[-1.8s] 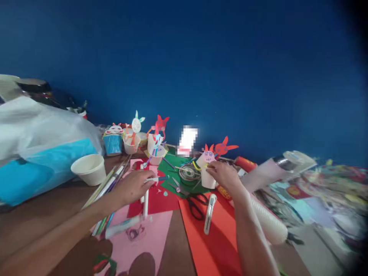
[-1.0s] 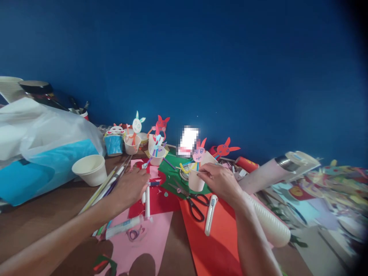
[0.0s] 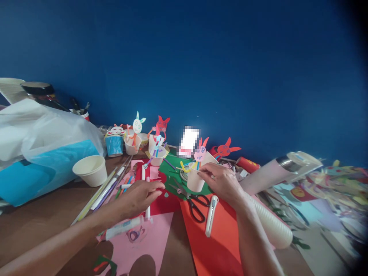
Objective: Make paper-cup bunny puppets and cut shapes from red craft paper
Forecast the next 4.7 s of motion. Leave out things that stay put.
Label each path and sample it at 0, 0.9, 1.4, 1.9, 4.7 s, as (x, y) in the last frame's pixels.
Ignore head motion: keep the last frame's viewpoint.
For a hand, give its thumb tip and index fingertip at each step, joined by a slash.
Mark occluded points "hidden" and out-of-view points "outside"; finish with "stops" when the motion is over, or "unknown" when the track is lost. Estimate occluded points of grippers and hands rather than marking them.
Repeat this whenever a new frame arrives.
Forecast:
paper cup puppet with pink bunny face: (196, 174) (174, 193) (160, 168) (134, 153) (155, 169)
left hand: (159, 192)/(166, 191) (164, 178)/(166, 178) (143, 157)/(144, 154) (112, 139)/(114, 137) (135, 155)/(139, 152)
right hand: (202, 173)/(201, 175) (174, 188)/(177, 192) (209, 168)/(207, 170) (208, 171)/(206, 174) (186, 188)/(183, 189)

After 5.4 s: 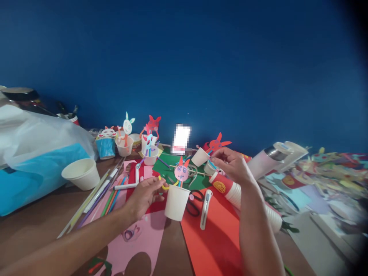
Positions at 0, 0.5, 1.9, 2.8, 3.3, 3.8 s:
paper cup puppet with pink bunny face: (178, 195) (181, 197) (168, 203) stops
white glue stick: (118, 228) (118, 228) (118, 228) (122, 218) (143, 182) (128, 166)
small pink paper cutout: hidden hidden (133, 166) (127, 162) (138, 157) (117, 138)
left hand: (165, 182)/(165, 183) (169, 183)/(171, 186) (138, 173)/(142, 175) (126, 164)/(128, 164) (140, 159)/(139, 160) (124, 144)/(114, 144)
right hand: (213, 159)/(214, 160) (204, 163)/(204, 164) (152, 190)/(146, 191) (138, 216)/(138, 212) (153, 194)/(151, 188) (158, 186)/(159, 186)

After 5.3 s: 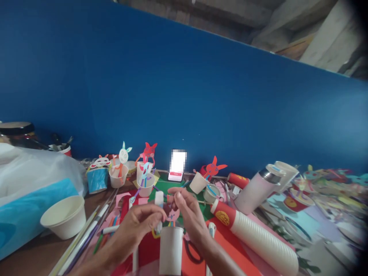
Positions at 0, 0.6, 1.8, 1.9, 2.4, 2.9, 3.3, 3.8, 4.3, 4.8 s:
white glue stick: (159, 210) (152, 202) (151, 200) (154, 200) (155, 199) (192, 187) (173, 203) (171, 204) (173, 203) (171, 207)
left hand: (161, 211)/(165, 217) (153, 203)/(159, 197) (153, 204)/(157, 202) (154, 204)/(156, 205) (156, 206)/(159, 202) (161, 204)/(164, 209) (159, 203)/(164, 205) (156, 212)/(165, 204) (158, 216)/(167, 204) (155, 217)/(166, 204)
right hand: (176, 194)/(168, 196) (158, 216)/(154, 226) (161, 211)/(157, 223) (158, 214)/(158, 221) (160, 212)/(157, 208) (199, 185)/(194, 184) (179, 204)/(176, 198) (175, 210)/(172, 198) (176, 210)/(173, 198) (174, 213)/(170, 200)

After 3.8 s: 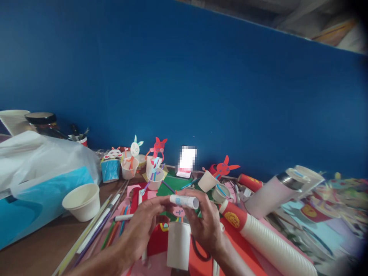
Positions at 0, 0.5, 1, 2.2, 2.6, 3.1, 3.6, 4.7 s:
left hand: (166, 207)/(176, 200) (168, 211)/(177, 200) (166, 212)/(176, 200) (166, 217)/(180, 201) (167, 217)/(179, 204) (165, 214)/(176, 200) (168, 215)/(179, 200) (169, 216)/(180, 203)

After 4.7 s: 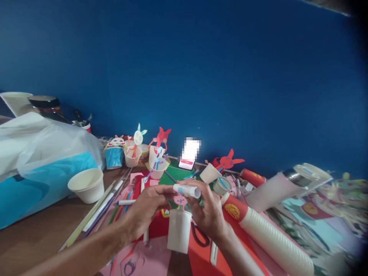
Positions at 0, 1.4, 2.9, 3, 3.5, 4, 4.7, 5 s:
white glue stick: (187, 190) (188, 190) (174, 186) (181, 176) (167, 186) stops
small pink paper cutout: hidden hidden (147, 160) (143, 157) (174, 183) stops
left hand: (171, 203)/(183, 191) (171, 201)/(180, 191) (142, 160)/(149, 159) (142, 160)/(147, 158) (171, 190)/(176, 180) stops
right hand: (187, 197)/(185, 184) (189, 196)/(186, 184) (181, 196)/(183, 191) (186, 187)/(186, 185) (170, 199)/(174, 194) (174, 194)/(167, 205) (173, 199)/(167, 204) (176, 192)/(163, 203)

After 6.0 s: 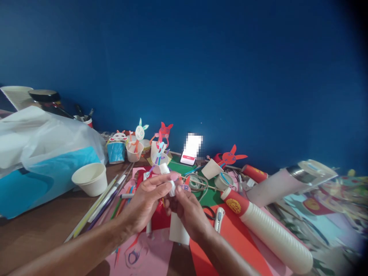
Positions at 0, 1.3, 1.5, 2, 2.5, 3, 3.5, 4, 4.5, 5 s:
paper cup puppet with pink bunny face: (179, 226) (179, 226) (179, 226) (189, 223) stops
white glue stick: (168, 179) (159, 169) (158, 170) (162, 173) (176, 190) (177, 192) (177, 195) (179, 181) (133, 222) (127, 240)
small pink paper cutout: (174, 176) (167, 168) (168, 173) (172, 180) hidden hidden hidden (159, 167) (163, 164) (173, 178)
left hand: (172, 183)/(178, 172) (165, 179)/(170, 171) (166, 180)/(172, 174) (170, 186)/(178, 183) (180, 207)/(189, 209) (179, 208)/(186, 210) (176, 209)/(186, 213) (150, 179)/(160, 180) (157, 171)/(166, 164) (166, 185)/(175, 178)
right hand: (179, 186)/(167, 198) (160, 216)/(165, 212) (158, 228)/(163, 227) (172, 229)/(168, 224) (196, 180)/(188, 175) (189, 188)/(182, 181) (182, 192)/(176, 187) (193, 180)/(189, 176) (140, 243)/(139, 242) (191, 189)/(184, 185)

